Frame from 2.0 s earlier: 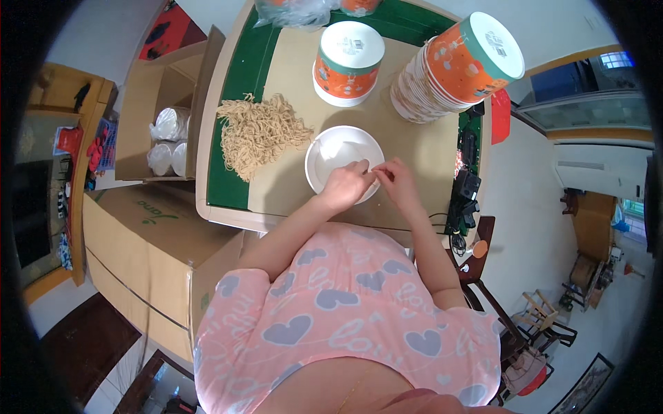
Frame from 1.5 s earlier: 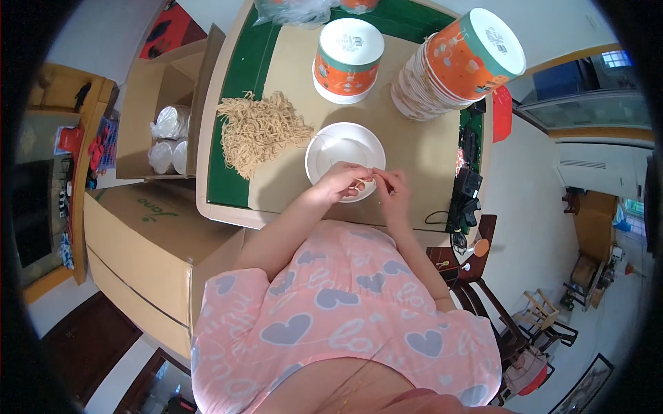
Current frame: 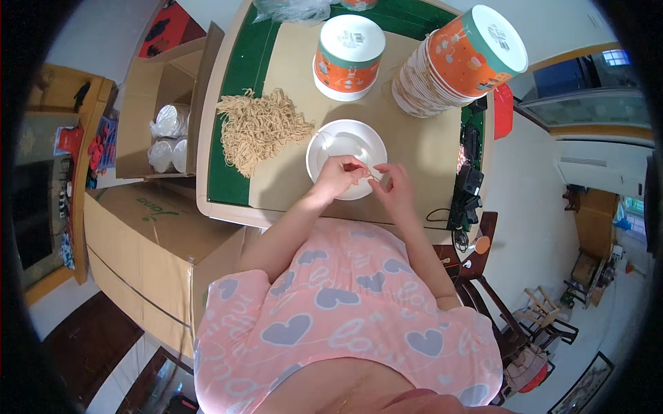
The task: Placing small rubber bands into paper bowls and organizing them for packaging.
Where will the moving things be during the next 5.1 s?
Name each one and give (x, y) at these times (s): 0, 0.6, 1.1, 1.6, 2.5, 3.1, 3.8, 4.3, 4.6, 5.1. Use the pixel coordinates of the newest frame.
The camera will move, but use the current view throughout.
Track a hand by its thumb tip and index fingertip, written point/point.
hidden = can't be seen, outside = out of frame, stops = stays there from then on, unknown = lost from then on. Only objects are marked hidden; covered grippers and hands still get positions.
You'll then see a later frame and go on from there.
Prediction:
left hand: (366, 173)/(367, 171) (362, 175)/(362, 174) (360, 175)/(362, 174) (365, 178)/(364, 171) (359, 173)/(357, 169) (365, 175)/(368, 170) (366, 175)/(368, 172) (365, 175)/(364, 172) (351, 167)/(349, 164) (362, 171)/(364, 162)

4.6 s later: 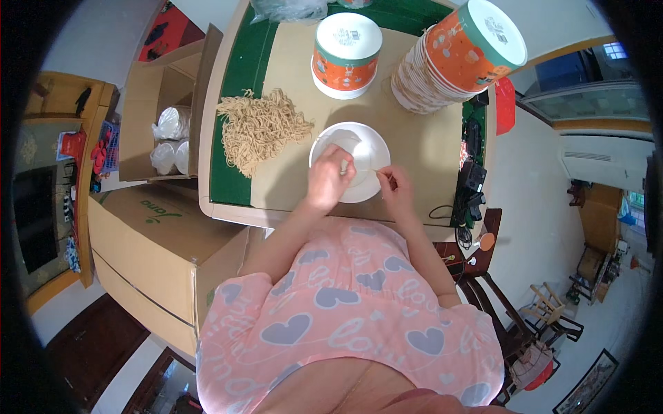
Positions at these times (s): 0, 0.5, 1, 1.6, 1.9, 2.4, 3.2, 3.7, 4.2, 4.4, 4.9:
orange paper bowl with white inside: (350, 160) (349, 160) (348, 160) (349, 159) (347, 160) (342, 168) (363, 160) (512, 12) (480, 42) stops
thin tan string: (365, 171) (370, 166) (372, 169) (374, 170) (376, 178) (329, 170) (469, 90) (542, 56) hidden hidden hidden
left hand: (351, 166)/(349, 162) (361, 169)/(363, 160) (367, 167)/(368, 162) (370, 174)/(370, 171) (374, 179)/(372, 177) (388, 184)/(387, 183) (322, 142)/(326, 136) (458, 1)/outside (364, 66)/(369, 51) (346, 64)/(350, 57) (349, 60)/(354, 60)
right hand: (378, 176)/(380, 175) (378, 172)/(379, 172) (378, 173)/(379, 173) (379, 175)/(381, 172) (382, 181)/(384, 178) (387, 186)/(390, 177) (401, 146)/(396, 139) (553, 50)/(553, 37) (466, 125)/(465, 118) (395, 131)/(391, 114) (366, 115)/(358, 98)

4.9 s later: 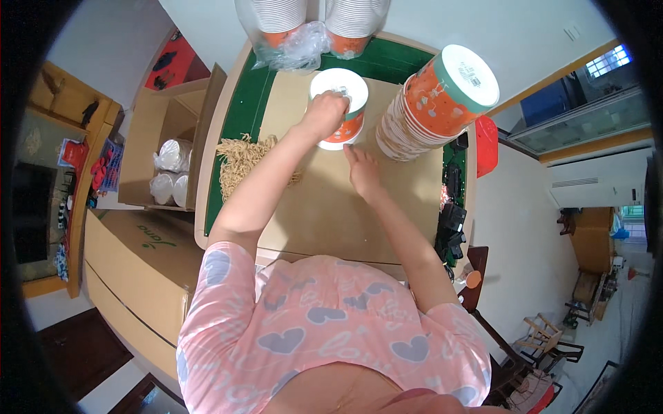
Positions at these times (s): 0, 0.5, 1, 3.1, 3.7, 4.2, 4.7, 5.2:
orange paper bowl with white inside: (338, 105) (340, 102) (359, 37) (327, 206) (327, 206) (327, 206) (340, 197) (336, 172)
thin tan string: hidden hidden hidden (185, 136) (274, 161) (359, 205) stops
left hand: (337, 113)/(341, 112) (336, 111)/(339, 110) (319, 39)/(317, 36) (149, 118)/(149, 113) (260, 167)/(256, 158) (269, 208)/(270, 199) (321, 224)/(320, 222) (341, 207)/(347, 198)
right hand: (353, 163)/(345, 147) (350, 161)/(344, 146) (351, 156)/(346, 141) (378, 196)/(375, 186) (286, 177)/(282, 170) (510, 232)/(495, 233) (565, 267)/(559, 267) (353, 212)/(351, 221)

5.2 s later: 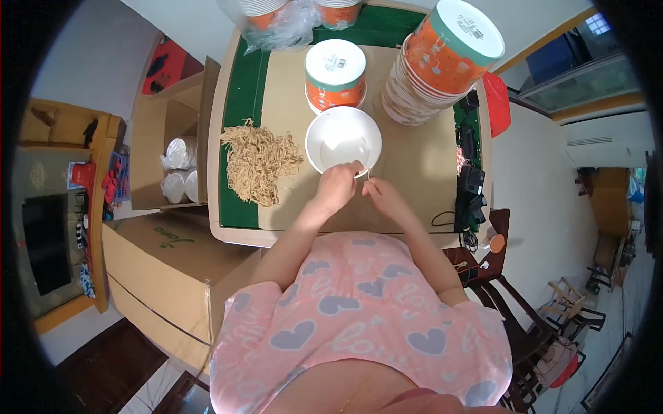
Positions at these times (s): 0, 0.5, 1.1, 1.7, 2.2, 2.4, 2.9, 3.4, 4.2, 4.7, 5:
orange paper bowl with white inside: (343, 143) (339, 141) (339, 141) (339, 141) (339, 141) (341, 129) stops
thin tan string: (368, 175) (359, 191) (358, 199) hidden hidden hidden (365, 176) (367, 177) (372, 183) stops
left hand: (353, 179)/(359, 169) (357, 192)/(357, 191) (357, 198)/(351, 210) (316, 251)/(317, 248) (344, 181)/(346, 174) (353, 161)/(352, 153) (364, 174)/(360, 180) (363, 180)/(361, 186) (370, 180)/(368, 190) (371, 183)/(370, 188) (367, 178)/(369, 168)
right hand: (367, 183)/(366, 193) (360, 198)/(360, 199) (362, 204)/(362, 205) (366, 245)/(367, 242) (365, 189)/(367, 190) (370, 175)/(370, 176) (368, 181)/(368, 179) (369, 183)/(370, 182) (375, 189)/(375, 185) (376, 187)/(376, 185) (377, 184)/(378, 184)

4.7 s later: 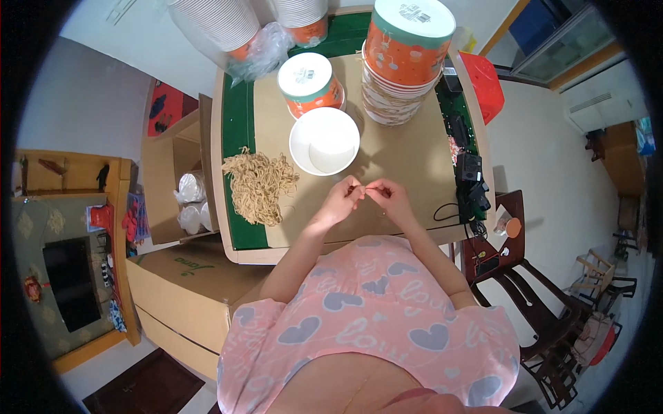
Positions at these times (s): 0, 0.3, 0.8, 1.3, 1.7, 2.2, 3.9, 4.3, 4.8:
orange paper bowl with white inside: (324, 142) (324, 142) (328, 163) (324, 161) (330, 168) (332, 171) (340, 174) (335, 176) (332, 176)
thin tan string: (365, 187) (366, 185) (350, 159) (352, 168) (368, 175) (366, 181) (364, 186) (372, 183) (373, 183)
left hand: (362, 188)/(362, 194) (357, 184)/(357, 175) (339, 172)/(344, 161) (344, 182)/(351, 162) (359, 181)/(363, 169) (357, 178)/(357, 179) (369, 177)/(366, 189) (370, 182)/(368, 187) (367, 188)/(366, 184)
right hand: (369, 192)/(369, 190) (370, 188)/(371, 188) (358, 163)/(358, 162) (358, 169)/(360, 168) (369, 175)/(370, 174) (374, 183)/(374, 172) (366, 187)/(364, 182) (373, 185)/(372, 181) (377, 182)/(381, 176)

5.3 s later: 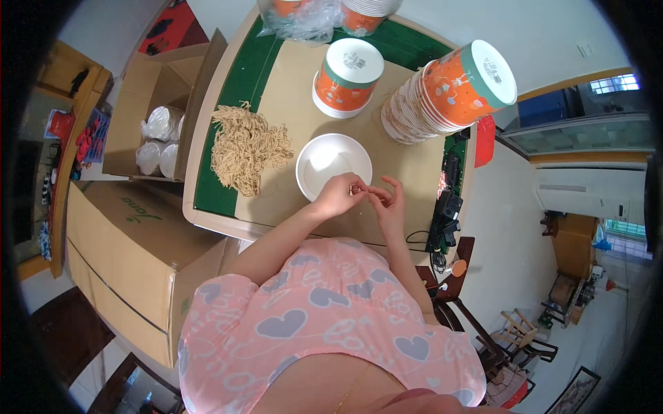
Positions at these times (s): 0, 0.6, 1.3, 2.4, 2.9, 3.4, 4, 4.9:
left hand: (364, 194)/(362, 190) (364, 192)/(361, 188) (364, 193)/(363, 189) (357, 188)/(360, 185) (355, 189)/(355, 185) (353, 186)/(354, 182) (353, 183)/(354, 181) (360, 200)/(358, 199)
right hand: (371, 193)/(382, 178) (371, 190)/(382, 177) (370, 190)/(382, 179) (363, 193)/(366, 191) stops

